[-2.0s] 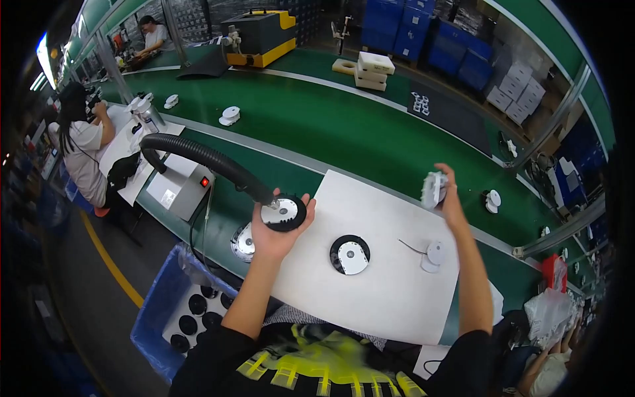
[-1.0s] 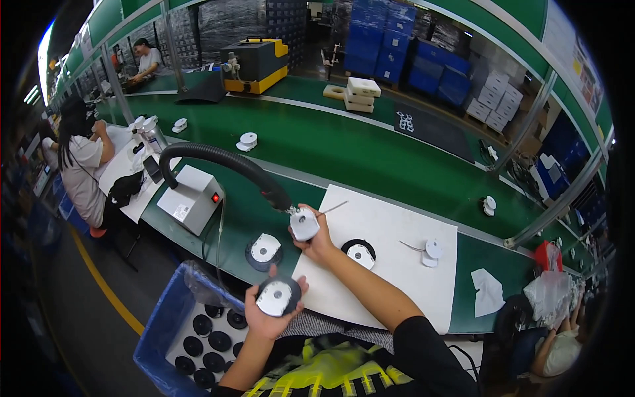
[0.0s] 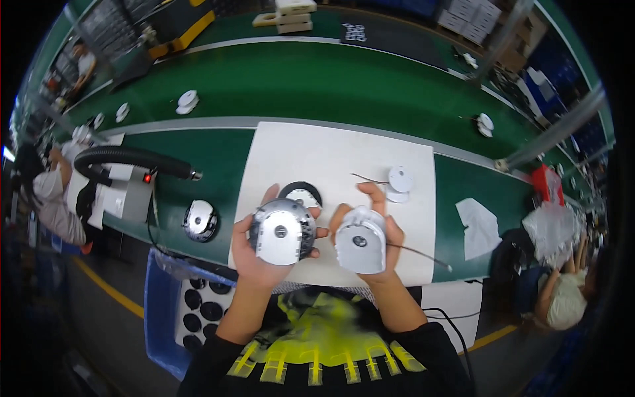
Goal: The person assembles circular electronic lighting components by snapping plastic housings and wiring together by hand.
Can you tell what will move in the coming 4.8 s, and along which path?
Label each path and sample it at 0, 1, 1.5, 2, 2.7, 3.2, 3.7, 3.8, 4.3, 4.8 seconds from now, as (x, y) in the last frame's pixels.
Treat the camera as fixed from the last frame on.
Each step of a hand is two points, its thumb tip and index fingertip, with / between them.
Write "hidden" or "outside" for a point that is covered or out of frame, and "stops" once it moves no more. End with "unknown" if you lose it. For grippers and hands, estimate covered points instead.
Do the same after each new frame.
black disc with white plate: (282, 232) (275, 232) (272, 234) (277, 232) (274, 231) (272, 238) (276, 235) (276, 239) (287, 248) (325, 178)
white wired housing: (360, 241) (339, 236) (334, 235) (349, 235) (367, 242) (293, 243) (292, 240) (292, 242) (301, 250) (337, 189)
left hand: (245, 214)/(277, 183) (243, 216)/(277, 193) (243, 217)/(277, 195) (245, 217)/(281, 188) (243, 211)/(280, 187) (258, 245)/(286, 203) (269, 252)/(293, 204) (268, 254)/(294, 206) (280, 259)/(307, 205) (309, 158)/(335, 148)
right hand: (393, 213)/(357, 182) (369, 212)/(346, 197) (363, 210)/(340, 196) (373, 202)/(340, 198) (393, 211)/(360, 201) (290, 252)/(302, 217) (288, 254)/(299, 220) (288, 260)/(300, 223) (297, 270)/(282, 221) (343, 209)/(346, 156)

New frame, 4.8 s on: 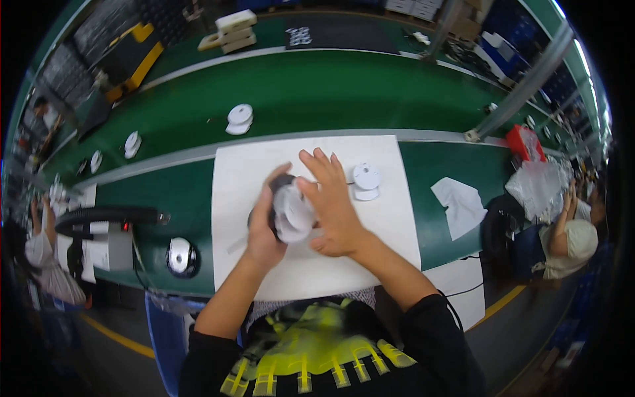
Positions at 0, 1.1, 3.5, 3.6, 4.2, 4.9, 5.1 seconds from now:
black disc with white plate: (280, 203) (382, 105) stops
white wired housing: (294, 212) (388, 101) stops
black disc with white plate: (266, 221) (266, 221) (225, 306) (221, 308) (177, 285) (238, 259) (243, 262)
white wired housing: (239, 119) (239, 119) (218, 199) (217, 201) (223, 214) (285, 255) (272, 258)
left hand: (261, 185)/(288, 167) (301, 147)/(306, 144) (208, 292)/(222, 271) (205, 293)/(219, 272) (165, 278)/(171, 256) (207, 246)/(239, 215) (219, 259)/(250, 219)
right hand: (304, 231)/(296, 178) (398, 148)/(389, 149) (204, 183)/(187, 196) (203, 186)/(186, 198) (212, 201)/(194, 224) (289, 258)/(282, 224) (266, 271)/(267, 236)

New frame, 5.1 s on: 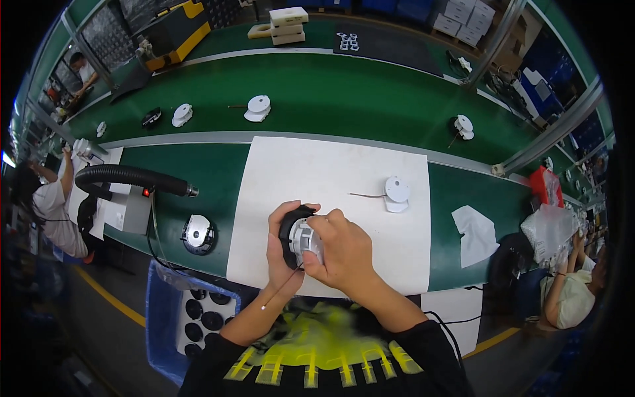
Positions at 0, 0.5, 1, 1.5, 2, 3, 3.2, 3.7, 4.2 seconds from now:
black disc with white plate: (293, 236) (322, 241) (350, 190) (391, 110) stops
white wired housing: (309, 242) (338, 243) (365, 194) (395, 107) stops
white wired housing: (396, 194) (396, 194) (396, 194) (392, 188) (390, 189) (374, 199) stops
black disc with white plate: (198, 234) (198, 234) (198, 234) (198, 234) (198, 234) (212, 203) (211, 201) (211, 247) (203, 301)
white wired housing: (257, 108) (257, 108) (257, 108) (257, 108) (257, 108) (342, 118) (348, 124) (291, 155) (251, 200)
left hand: (263, 232)/(297, 203) (296, 241)/(321, 209) (326, 169)/(347, 164) (334, 130)/(345, 130) (183, 241)/(176, 237) (190, 192)/(210, 180) (191, 192)/(212, 178) (196, 231)/(223, 215) (187, 284)/(214, 268)
right hand: (301, 252)/(311, 221) (313, 262)/(311, 226) (346, 206)/(359, 164) (385, 187)/(396, 167) (393, 180)/(394, 163) (327, 100)/(349, 99) (325, 107)/(339, 93) (270, 130)/(261, 131) (234, 184)/(218, 187)

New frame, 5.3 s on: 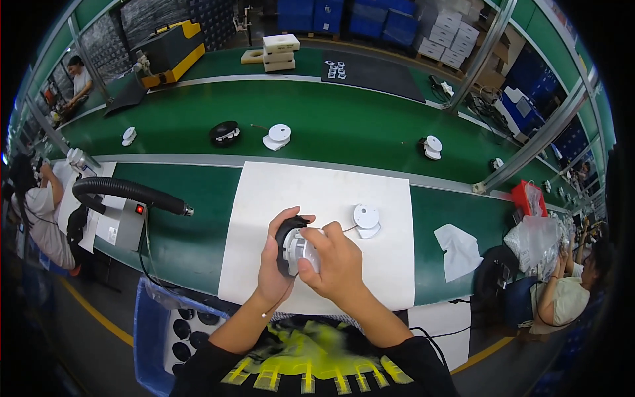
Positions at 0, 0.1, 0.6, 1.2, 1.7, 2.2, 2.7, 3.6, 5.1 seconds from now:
black disc with white plate: (288, 245) (293, 247) (307, 249) (342, 198) (383, 138) stops
white wired housing: (303, 251) (308, 252) (321, 254) (354, 199) (387, 134) stops
white wired housing: (277, 136) (277, 136) (277, 136) (277, 136) (277, 136) (277, 136) (277, 136) (300, 192) (329, 266)
black disc with white plate: (224, 131) (224, 131) (224, 131) (224, 131) (224, 131) (273, 138) (300, 246) (226, 214) (262, 241)
black disc with white plate: (226, 138) (226, 138) (226, 138) (226, 138) (226, 138) (273, 144) (300, 251) (295, 252) (295, 252)
left hand: (265, 233)/(296, 209) (273, 238)/(300, 212) (291, 250)/(312, 216) (331, 172)/(348, 176) (323, 138)/(327, 138) (287, 152)/(283, 129) (309, 263)/(314, 236) (194, 210)/(209, 193) (230, 223)/(261, 205)
right hand: (299, 259)/(309, 230) (300, 260)/(310, 232) (307, 265)/(309, 231) (365, 210)/(369, 180) (389, 200)/(385, 198) (382, 204)/(381, 201) (352, 152)/(362, 142) (321, 165)/(296, 161) (354, 234)/(322, 228)

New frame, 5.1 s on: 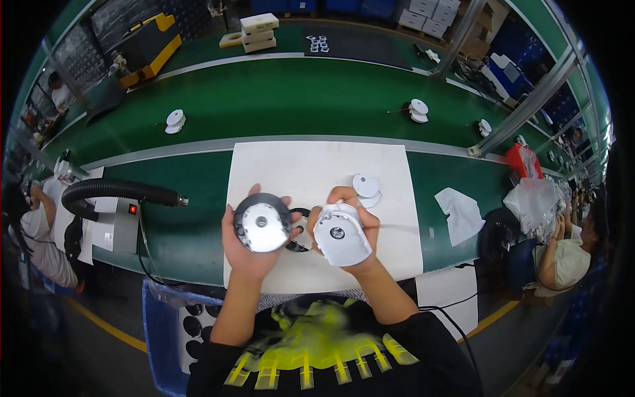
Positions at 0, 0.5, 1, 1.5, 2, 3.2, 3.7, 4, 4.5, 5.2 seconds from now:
white wired housing: (366, 189) (366, 189) (366, 189) (366, 189) (366, 189) (356, 185) (370, 183) (363, 183) (208, 195) (222, 206)
white wired housing: (340, 235) (327, 229) (335, 228) (409, 225) (317, 117) (358, 104) stops
black disc with white plate: (262, 222) (335, 212) (343, 208) (432, 217) (314, 122) (355, 108) stops
black disc with white plate: (300, 230) (300, 230) (300, 230) (300, 230) (300, 230) (295, 235) (287, 243) (213, 207) (227, 278) (183, 256)
left hand: (227, 207)/(257, 185) (281, 234)/(301, 197) (290, 237)/(307, 197) (318, 250)/(333, 199) (283, 109)/(309, 113) (274, 234)/(268, 219) (251, 225)/(278, 210) (189, 205)/(202, 184) (201, 269)/(217, 248) (162, 248)/(176, 227)
right hand: (358, 202)/(325, 200) (308, 248)/(312, 214) (309, 252)/(312, 221) (335, 274)/(314, 234) (390, 160)/(381, 151) (345, 192)/(355, 165) (385, 163)/(358, 156) (376, 162)/(354, 155) (218, 169)/(202, 177) (231, 187)/(215, 190)

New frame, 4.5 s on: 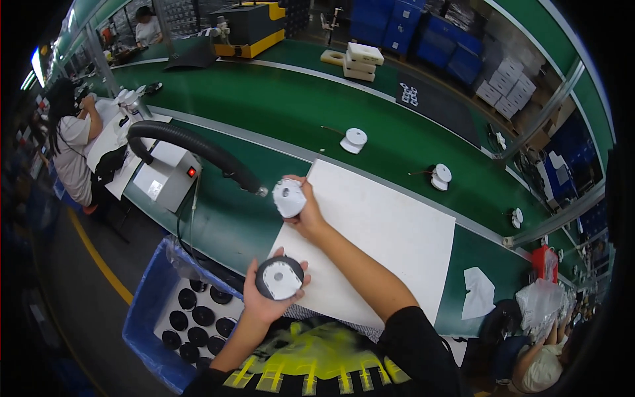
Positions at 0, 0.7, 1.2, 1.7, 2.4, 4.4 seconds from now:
white wired housing: (289, 198) (298, 213) (372, 252) (359, 252) (343, 278) (375, 148)
black disc with white plate: (279, 278) (241, 241) (335, 242) (346, 245) (325, 276) (372, 151)
white wired housing: (353, 140) (353, 140) (353, 140) (353, 140) (353, 140) (407, 173)
left hand: (252, 259)/(278, 248) (220, 224)/(244, 212) (319, 217)/(351, 212) (340, 238)/(360, 219) (334, 290)/(348, 239) (356, 212)/(362, 208)
right hand: (306, 178)/(288, 179) (311, 200)/(295, 196) (378, 254)/(378, 234) (352, 260)/(365, 237) (336, 293)/(332, 248) (422, 163)/(421, 159)

